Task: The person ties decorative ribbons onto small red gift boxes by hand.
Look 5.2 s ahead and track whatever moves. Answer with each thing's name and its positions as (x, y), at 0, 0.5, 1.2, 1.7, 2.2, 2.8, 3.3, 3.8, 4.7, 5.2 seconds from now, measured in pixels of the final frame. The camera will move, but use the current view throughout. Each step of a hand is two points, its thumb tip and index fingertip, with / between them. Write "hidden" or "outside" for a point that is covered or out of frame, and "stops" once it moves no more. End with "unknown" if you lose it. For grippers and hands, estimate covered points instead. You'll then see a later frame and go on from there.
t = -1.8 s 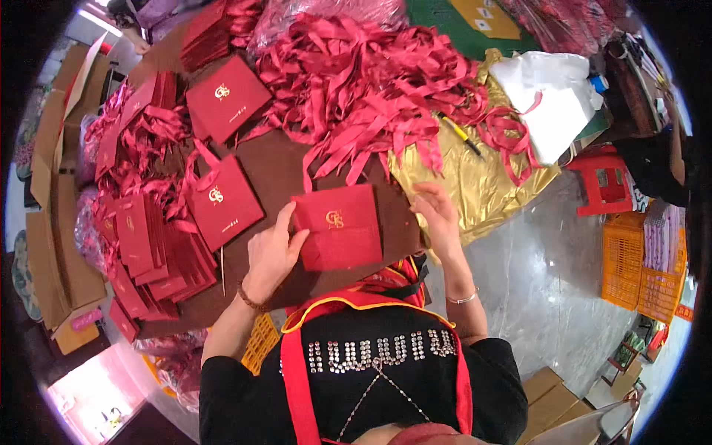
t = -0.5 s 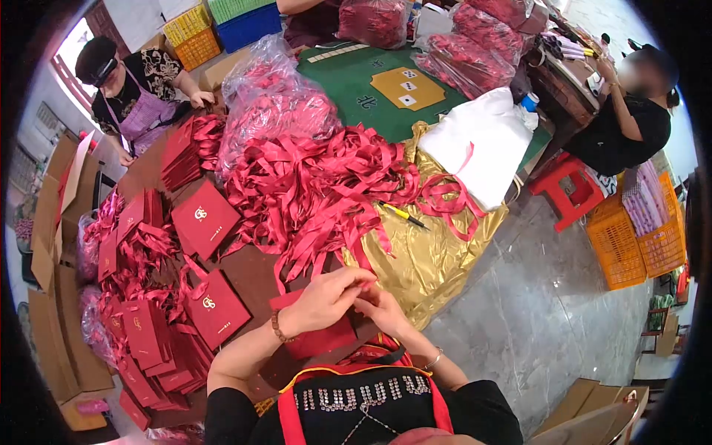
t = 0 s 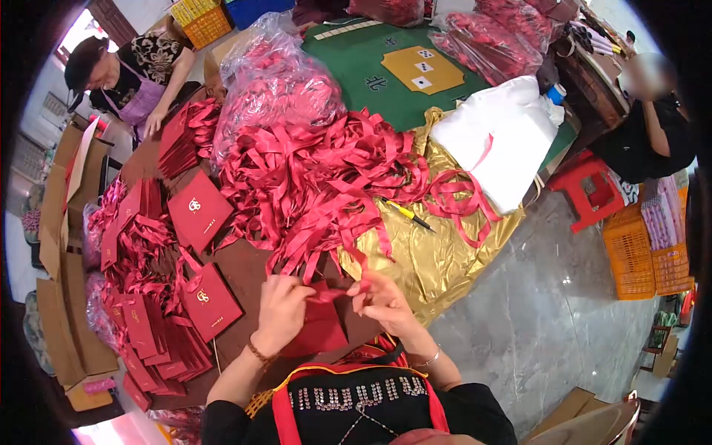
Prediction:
red paper gift bag: (317, 326) (317, 326) (317, 326) (317, 326) (317, 326) (317, 326) (317, 326) (317, 326) (303, 319) (315, 326)
red satin ribbon: (330, 291) (318, 303) (279, 299) (274, 259) (259, 292) (266, 284) (261, 310) (277, 335) (265, 340) (296, 337)
left hand: (301, 300)/(309, 291) (291, 297)/(292, 289) (227, 304)/(225, 297) (257, 292)/(257, 281) (229, 309)/(231, 296) (235, 327)/(238, 312) (227, 342)/(228, 332) (234, 343)/(236, 334) (223, 315)/(220, 299) (275, 320)/(276, 314)
right hand: (366, 313)/(362, 270) (347, 313)/(334, 299) (357, 243)/(369, 195) (304, 160)/(297, 107) (291, 283)/(279, 271) (293, 246)/(303, 200) (298, 264)/(297, 242) (336, 321)/(335, 311) (282, 300)/(276, 287) (288, 307)/(284, 296)

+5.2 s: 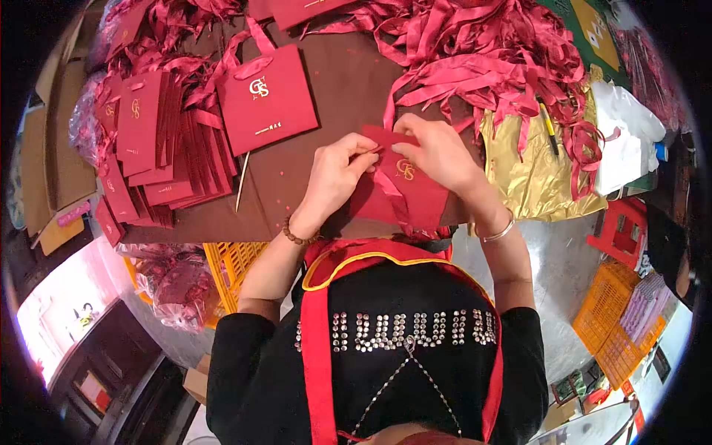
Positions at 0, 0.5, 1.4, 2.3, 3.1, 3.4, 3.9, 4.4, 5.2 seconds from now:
red paper gift bag: (400, 180) (401, 185) (401, 190) (401, 204) (383, 212) (388, 201) (392, 175) stops
red satin ribbon: (388, 187) (383, 195) (384, 212) (368, 225) (361, 204) (362, 185) (348, 174) (329, 176) (394, 158)
left hand: (369, 155)/(372, 146) (371, 156)/(371, 148) (382, 150)/(377, 150) (383, 168)/(379, 163) (392, 160)/(390, 166) (368, 110)/(371, 112) (324, 208)/(323, 169) (315, 193)/(323, 191) (400, 170)/(410, 153)
right hand: (397, 145)/(398, 129) (401, 150)/(394, 141) (401, 157)/(394, 145) (400, 178)/(393, 163) (389, 201)/(381, 190) (387, 176)/(381, 161) (392, 141)/(390, 126) (390, 135)/(388, 121) (435, 163)/(438, 134)

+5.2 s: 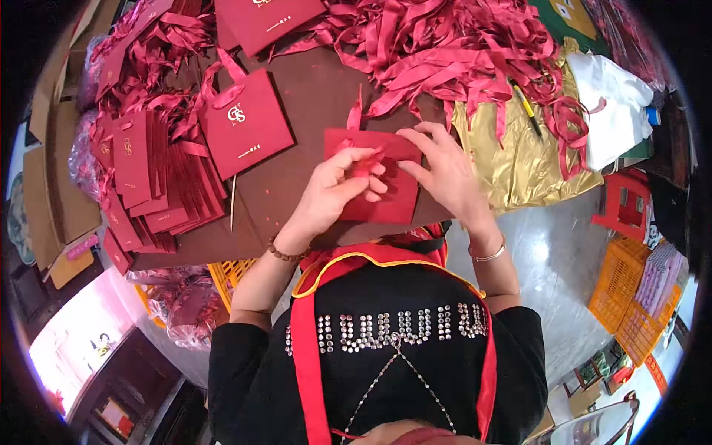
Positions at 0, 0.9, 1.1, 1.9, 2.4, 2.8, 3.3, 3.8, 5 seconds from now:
red paper gift bag: (373, 178) (361, 207) (364, 210) (368, 209) (365, 208) (367, 205) (375, 207) (370, 209) (353, 225)
red satin ribbon: (363, 165) (381, 171) (385, 173) (348, 180) (329, 184) (319, 188) (321, 189) (317, 202) (354, 230)
left hand: (370, 175)/(378, 157) (383, 177)/(384, 168) (385, 186)/(385, 181) (361, 180)/(362, 167) (362, 200)/(362, 192) (372, 196)/(369, 193) (382, 186)/(378, 187) (381, 193)/(381, 193) (372, 191)/(368, 194)
right hand: (408, 163)/(407, 134) (391, 198)/(388, 174) (394, 200)/(390, 177) (405, 179)/(398, 180) (398, 184)/(397, 181) (403, 178)/(399, 179) (404, 181)/(399, 182) (399, 196)/(394, 189) (377, 225)/(389, 195)

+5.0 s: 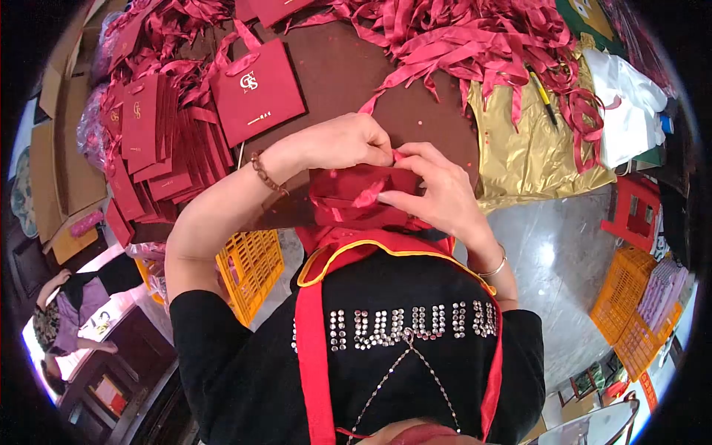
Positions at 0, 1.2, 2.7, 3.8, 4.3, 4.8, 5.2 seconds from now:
red paper gift bag: (362, 195) (361, 197) (360, 187) (361, 185) (353, 193) (355, 186) (337, 163)
red satin ribbon: (362, 200) (371, 206) (391, 116) (362, 115) (359, 135) (344, 120) (330, 90)
left hand: (384, 160)/(379, 164) (383, 155)/(379, 157) (392, 42)/(388, 35) (329, 173)/(332, 170) (343, 149)/(335, 144) (316, 118)/(321, 115) (302, 179)/(293, 137)
right hand: (387, 195)/(401, 165) (395, 179)/(394, 169) (395, 167)/(396, 163) (399, 160)/(402, 161) (390, 173)/(389, 171) (393, 166)/(393, 166) (397, 129)/(388, 120)

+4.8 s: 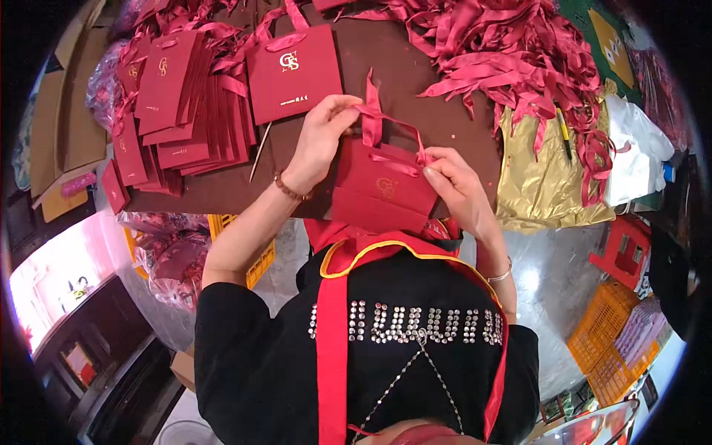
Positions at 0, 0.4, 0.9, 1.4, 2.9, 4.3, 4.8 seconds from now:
red paper gift bag: (385, 187) (376, 161) (294, 59) (295, 73) stops
red satin ribbon: (384, 120) (383, 88) (268, 13) (254, 26) hidden (294, 18) (294, 18)
red paper gift bag: (332, 3) (332, 3) (332, 3) (332, 3) outside (423, 208) (440, 201)
left hand: (359, 112)/(363, 110) (340, 170)/(335, 127) (254, 75)/(246, 53) (271, 65)/(267, 24) outside (425, 178)/(435, 171) (469, 112)/(478, 98)
right hand: (429, 174)/(427, 174) (442, 140)/(433, 130) (424, 160)/(417, 147) (410, 170)/(403, 158) (424, 174)/(415, 166) (453, 186)/(459, 173) (450, 180)/(458, 167)

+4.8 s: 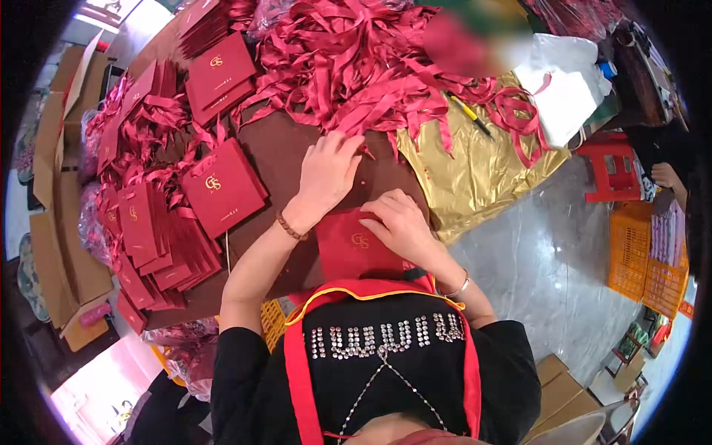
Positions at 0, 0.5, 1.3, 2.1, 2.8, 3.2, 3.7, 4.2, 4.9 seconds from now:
red satin ribbon: hidden (353, 118) (288, 164) (296, 160) (228, 198) (274, 214) stops
left hand: (358, 158)/(359, 142) (328, 135)/(329, 129) (250, 167)/(249, 156) (265, 161)/(259, 154) (141, 225)/(141, 212) (322, 226)/(322, 215) (335, 224)/(331, 221) (337, 220)/(333, 220) (340, 232)/(338, 221)
right hand: (366, 223)/(367, 209) (368, 219)/(372, 208) (361, 221)/(368, 208) (359, 209)/(358, 204) (351, 217)/(350, 209) (352, 216)/(353, 209) (353, 217)/(354, 208) (355, 217)/(353, 206) (354, 219)/(348, 210)

